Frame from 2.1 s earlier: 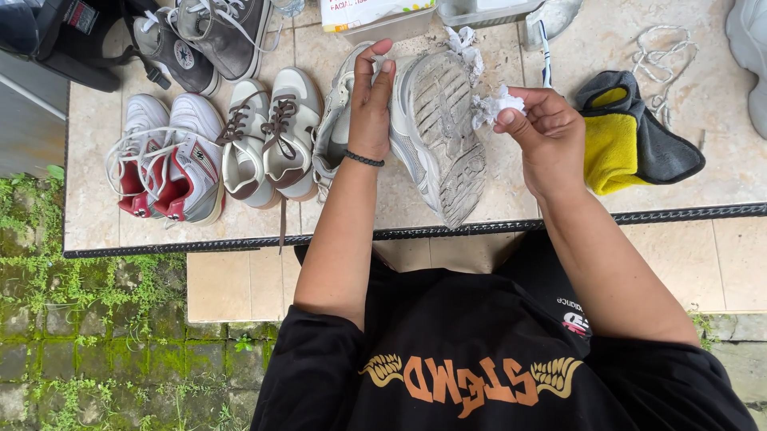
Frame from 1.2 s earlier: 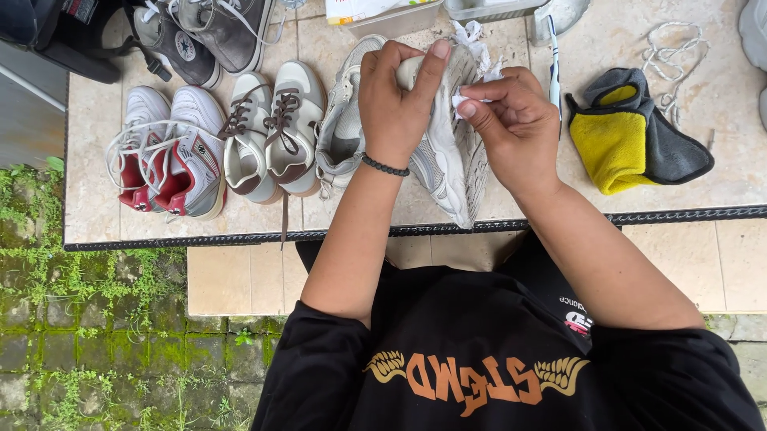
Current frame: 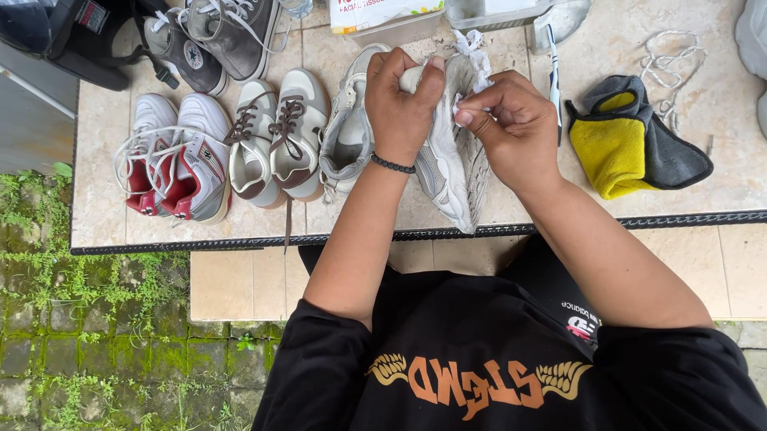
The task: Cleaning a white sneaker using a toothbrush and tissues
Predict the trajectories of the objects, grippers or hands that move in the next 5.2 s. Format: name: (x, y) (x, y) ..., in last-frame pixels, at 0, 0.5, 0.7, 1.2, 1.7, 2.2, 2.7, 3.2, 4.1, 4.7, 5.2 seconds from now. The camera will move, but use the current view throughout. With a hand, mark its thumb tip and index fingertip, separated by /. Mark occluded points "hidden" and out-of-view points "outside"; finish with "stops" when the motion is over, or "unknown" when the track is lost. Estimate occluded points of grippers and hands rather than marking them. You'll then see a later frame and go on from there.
crumpled white tissue: (460, 109) (467, 110) (458, 114) (467, 115) (487, 112) stops
white and blue toothbrush: (555, 84) (555, 84) (555, 84) (555, 84) (555, 84) (555, 84) (555, 84) (555, 84) (555, 84) (555, 72) (516, 18)
left hand: (437, 65)/(416, 87) (438, 59)/(420, 74) (434, 59)/(417, 77) (424, 61)/(410, 77) (409, 66)/(400, 85) (401, 62)/(386, 92) (414, 78)/(386, 90) (428, 48)/(401, 74) (457, 127)/(427, 102) (454, 127)/(437, 111) (469, 148)/(441, 114)
right hand: (456, 108)/(463, 112) (466, 105)/(472, 107) (461, 109)/(466, 115) (467, 111)/(473, 113) (499, 141)/(504, 140) (534, 146)/(544, 145) (490, 132)/(498, 133) (481, 169)/(478, 139) (527, 126)/(530, 116) (551, 90)/(572, 73) (526, 44)/(524, 11)

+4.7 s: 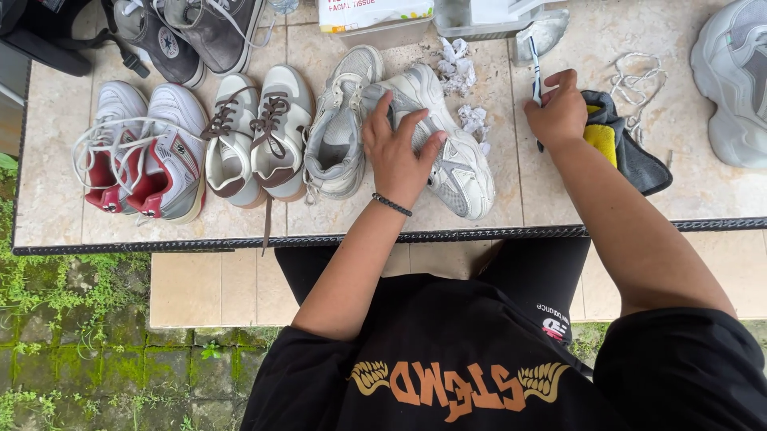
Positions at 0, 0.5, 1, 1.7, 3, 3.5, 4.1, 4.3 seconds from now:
white and blue toothbrush: (537, 86) (505, 32) (475, 24) (486, 41) (511, 203) (498, 181) (503, 189) (513, 238)
left hand: (443, 133)/(426, 116) (456, 154)/(430, 119) (455, 159)/(432, 123) (455, 162)/(431, 123) (447, 164)/(440, 135) (449, 164)/(443, 137) stops
right hand: (531, 103)/(550, 88) (511, 58)/(509, 25) (485, 39)/(471, 22) (495, 64)/(492, 42) (528, 235)/(518, 203) (512, 211)/(504, 178) (515, 225)/(511, 191) (526, 278)/(522, 244)

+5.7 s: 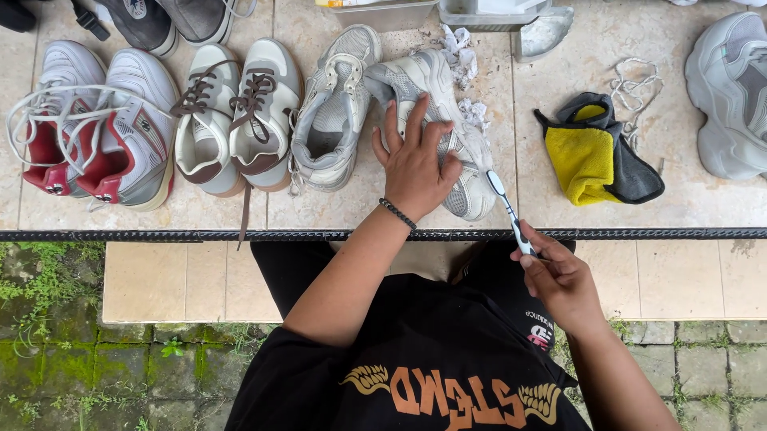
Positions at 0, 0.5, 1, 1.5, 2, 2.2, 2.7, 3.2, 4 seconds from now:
white and blue toothbrush: (514, 220) (500, 167) (509, 169) (512, 171) (516, 165) (489, 134) (489, 135) (495, 131) (479, 108)
right hand: (525, 258)/(523, 225) (511, 197)/(504, 164) (525, 199)/(513, 169) (531, 201)/(516, 172) (545, 193)/(527, 167) (514, 147)/(496, 124) (508, 151)/(491, 127) (513, 153)/(498, 126) (492, 115)/(484, 108)

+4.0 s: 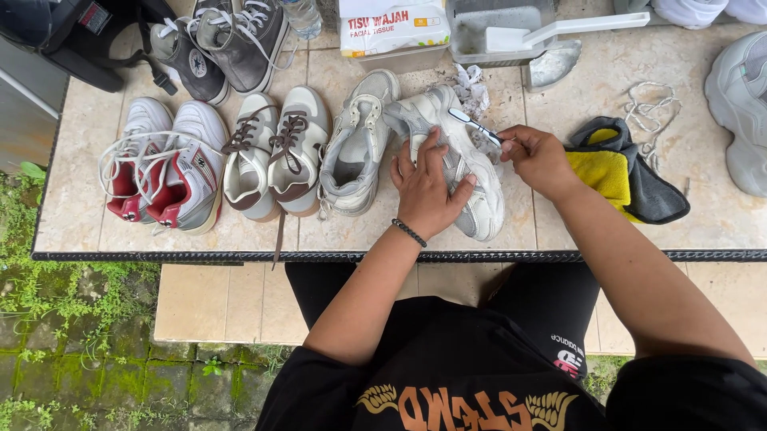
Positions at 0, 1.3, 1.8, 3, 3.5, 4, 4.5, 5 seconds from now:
white and blue toothbrush: (493, 136) (488, 108) (480, 101) (461, 95) (465, 93) (466, 94) (468, 84) (468, 108)
right hand: (505, 142)/(498, 136) (502, 119)/(493, 113) (503, 110)/(482, 95) (475, 107)/(454, 94) (476, 95)/(456, 87) (480, 93)/(458, 90) (482, 81)/(460, 82) (487, 115)/(465, 101)

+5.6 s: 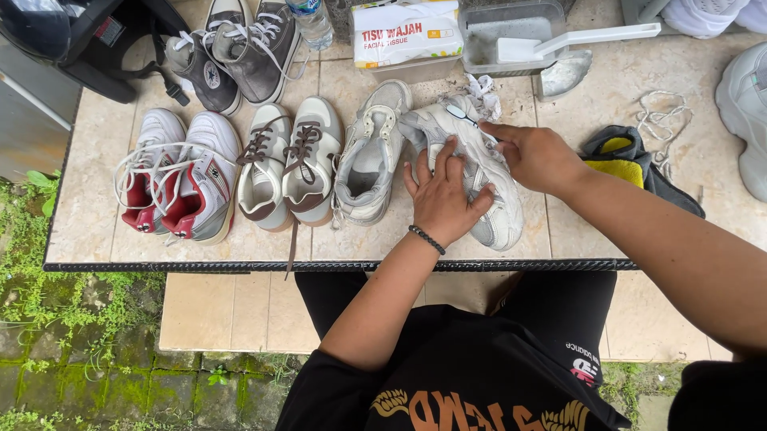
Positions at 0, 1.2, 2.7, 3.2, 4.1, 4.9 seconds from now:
white and blue toothbrush: (484, 129) (494, 112) (495, 97) (500, 100) (493, 103) (493, 124)
right hand: (508, 147)/(486, 129) (513, 128)/(490, 111) (518, 93)/(490, 97) (526, 99)/(495, 96) (507, 107)/(488, 98) (505, 135)/(489, 115)

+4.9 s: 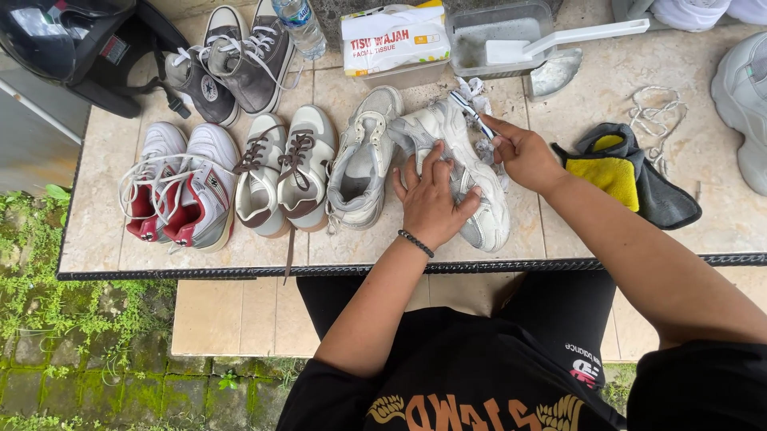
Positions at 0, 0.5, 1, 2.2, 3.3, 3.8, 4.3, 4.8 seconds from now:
white and blue toothbrush: (483, 127) (489, 137) (498, 160) (493, 154) (493, 162) (478, 139) (475, 125) (478, 132)
right hand: (495, 137)/(479, 118) (501, 150)/(488, 128) (509, 171)/(496, 149) (508, 165)/(491, 146) (513, 176)/(490, 159) (501, 151)/(477, 134) (497, 134)/(474, 119) (506, 145)/(480, 129)

